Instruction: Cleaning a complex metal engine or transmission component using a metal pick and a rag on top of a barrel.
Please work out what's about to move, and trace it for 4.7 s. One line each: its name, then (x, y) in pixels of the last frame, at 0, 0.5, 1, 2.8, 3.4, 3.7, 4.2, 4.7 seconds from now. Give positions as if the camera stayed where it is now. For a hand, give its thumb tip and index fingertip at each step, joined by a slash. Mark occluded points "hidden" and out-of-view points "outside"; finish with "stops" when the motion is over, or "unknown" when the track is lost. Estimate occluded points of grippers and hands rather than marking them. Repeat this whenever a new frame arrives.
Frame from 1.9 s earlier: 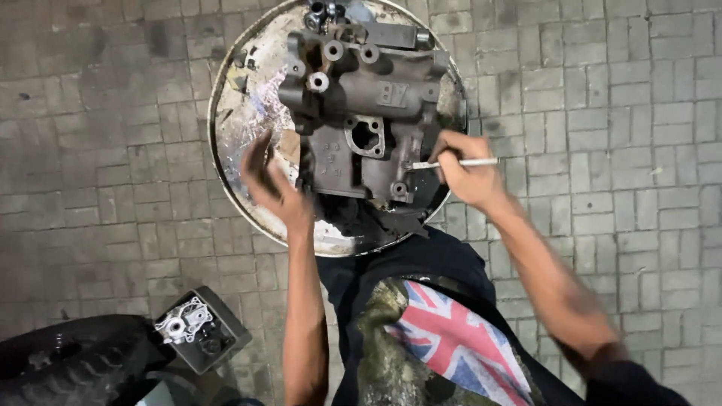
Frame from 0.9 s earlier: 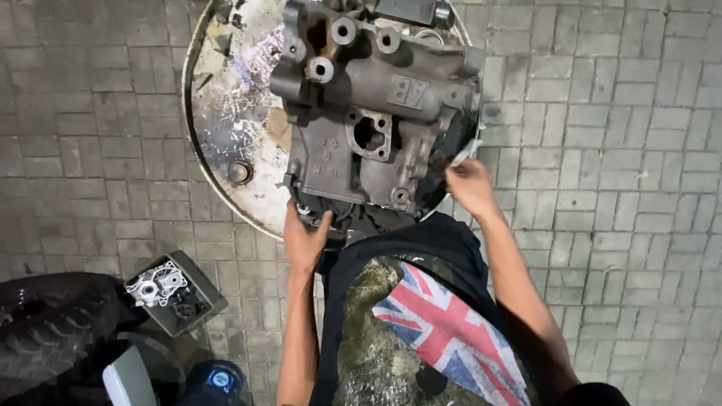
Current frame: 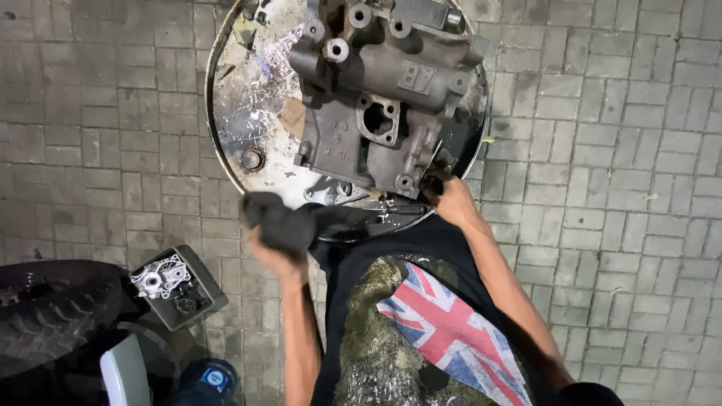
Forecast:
dark grey rag: (296, 223) (311, 134) (260, 140) (379, 163) (389, 175) (404, 261) (373, 233) (431, 173)
left hand: (254, 213)/(257, 207) (319, 129)/(333, 111) (250, 120)/(275, 117) (277, 181)/(284, 179) (310, 192)/(321, 178) (372, 241)/(369, 223) (253, 222)/(273, 231) (410, 233)/(415, 224)
right hand: (419, 188)/(421, 183) (422, 196)/(424, 195) (427, 191)/(426, 188) (406, 199)/(397, 171) (410, 224)/(393, 207) (435, 297)/(399, 247) (469, 243)/(463, 229) (438, 191)/(442, 176)

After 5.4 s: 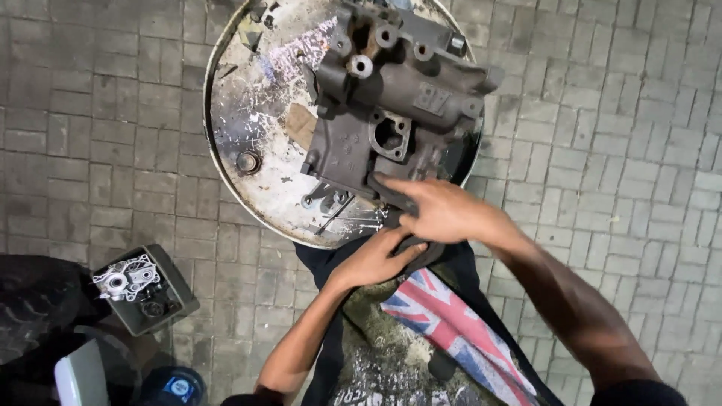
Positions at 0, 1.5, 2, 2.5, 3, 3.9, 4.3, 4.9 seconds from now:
dark grey rag: (403, 214) (390, 214) (405, 205) (411, 243) (418, 243) (623, 281) (525, 180) (454, 165)
left hand: (414, 247)/(430, 231) (415, 257)/(415, 257) (414, 251)/(424, 240) (414, 259)/(424, 247) (410, 259)/(413, 256) (378, 255)/(374, 249) (435, 271)/(441, 254) (424, 254)/(421, 241)
right hand: (405, 216)/(388, 186) (395, 245)/(380, 200) (401, 197)/(389, 164) (419, 265)/(409, 259) (412, 251)/(399, 237) outside (531, 200)/(536, 196) (462, 189)/(440, 170)

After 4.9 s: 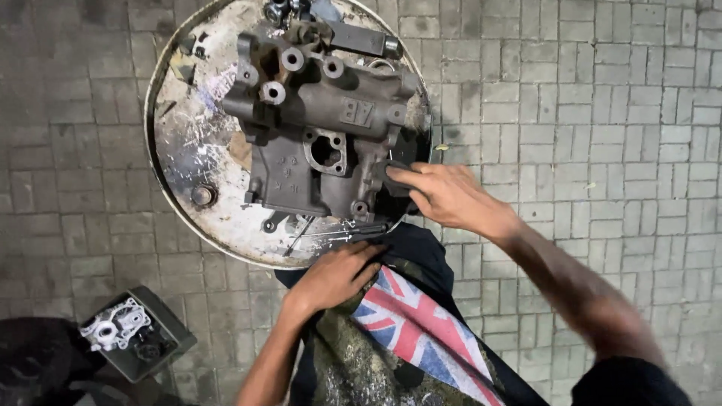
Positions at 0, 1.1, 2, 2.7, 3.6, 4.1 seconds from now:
dark grey rag: (400, 169) (402, 188) (395, 250) (375, 259) (400, 208) (398, 210)
left hand: (384, 262)/(384, 248) (376, 260)/(375, 248) (365, 246)/(365, 254) (345, 233)/(346, 246) (415, 258)/(418, 232) (411, 259)/(413, 235)
right hand: (413, 192)/(389, 176) (415, 193)/(397, 172) (427, 253)/(411, 260) (395, 253)/(389, 242) (401, 179)/(394, 173) (406, 175)/(393, 164)

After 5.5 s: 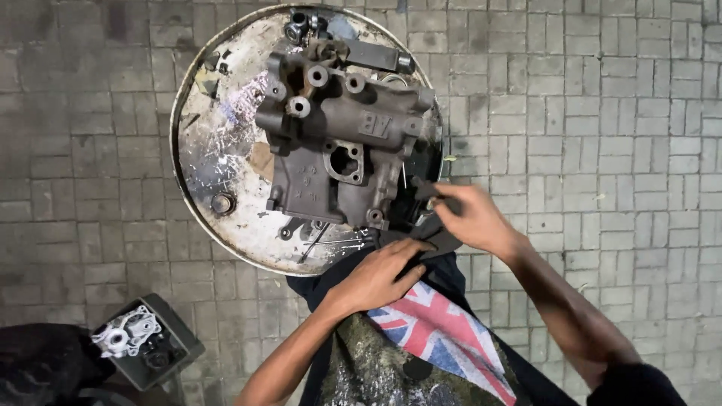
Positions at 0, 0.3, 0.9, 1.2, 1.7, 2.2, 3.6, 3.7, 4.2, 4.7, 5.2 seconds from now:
dark grey rag: (433, 223) (410, 225) (420, 204) (415, 212) (413, 222) (405, 212) (397, 210) (397, 211) (399, 210) (392, 221) (350, 225)
left hand: (423, 270)/(430, 250) (420, 272)/(420, 249) (411, 266)/(421, 235) (412, 267)/(422, 239) (408, 269)/(414, 249) (406, 271)/(413, 255) (401, 276)/(405, 264) (403, 274)/(408, 260) (409, 281)/(410, 264) (356, 243)/(368, 225) (322, 229)/(324, 226)
right hand: (433, 203)/(426, 196) (405, 193)/(391, 188) (414, 173)/(397, 175) (405, 186)/(383, 177) (406, 188)/(392, 168) (390, 218)/(403, 191) (372, 223)/(393, 186) (375, 221)/(394, 188) (389, 217)/(386, 176) (394, 244)/(390, 256) (383, 233)/(350, 224)

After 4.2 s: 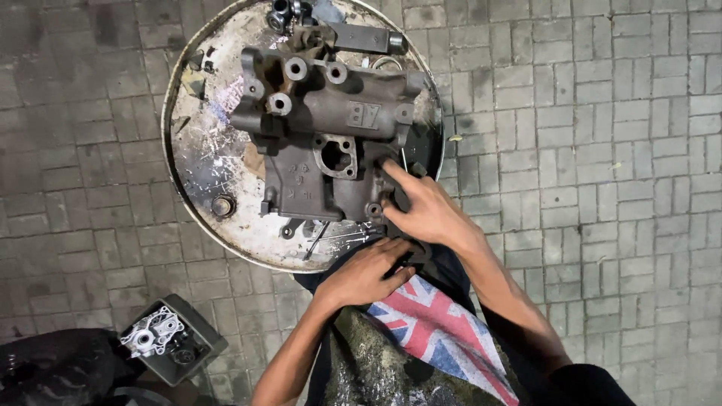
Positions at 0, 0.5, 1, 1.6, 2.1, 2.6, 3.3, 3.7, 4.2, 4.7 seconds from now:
dark grey rag: (397, 198) (390, 211) (346, 219) (349, 237) (416, 205) (400, 214) (400, 214) (397, 216) (389, 221) (377, 220)
left hand: (412, 272)/(413, 254) (352, 238)/(364, 218) (316, 226)/(319, 223) (285, 208)/(291, 196) (431, 253)/(438, 249) (425, 258)/(423, 275) (362, 264)/(370, 266) (352, 258)/(359, 258) (356, 273)/(359, 275) (355, 278)/(354, 280)
right hand: (386, 207)/(381, 164) (393, 236)/(390, 249) (380, 225)/(346, 218) (405, 259)/(408, 251) (410, 186)/(408, 185) (391, 209)/(390, 175) (390, 205)/(383, 164) (383, 204)/(377, 162) (383, 206)/(369, 161) (366, 207)/(385, 153)

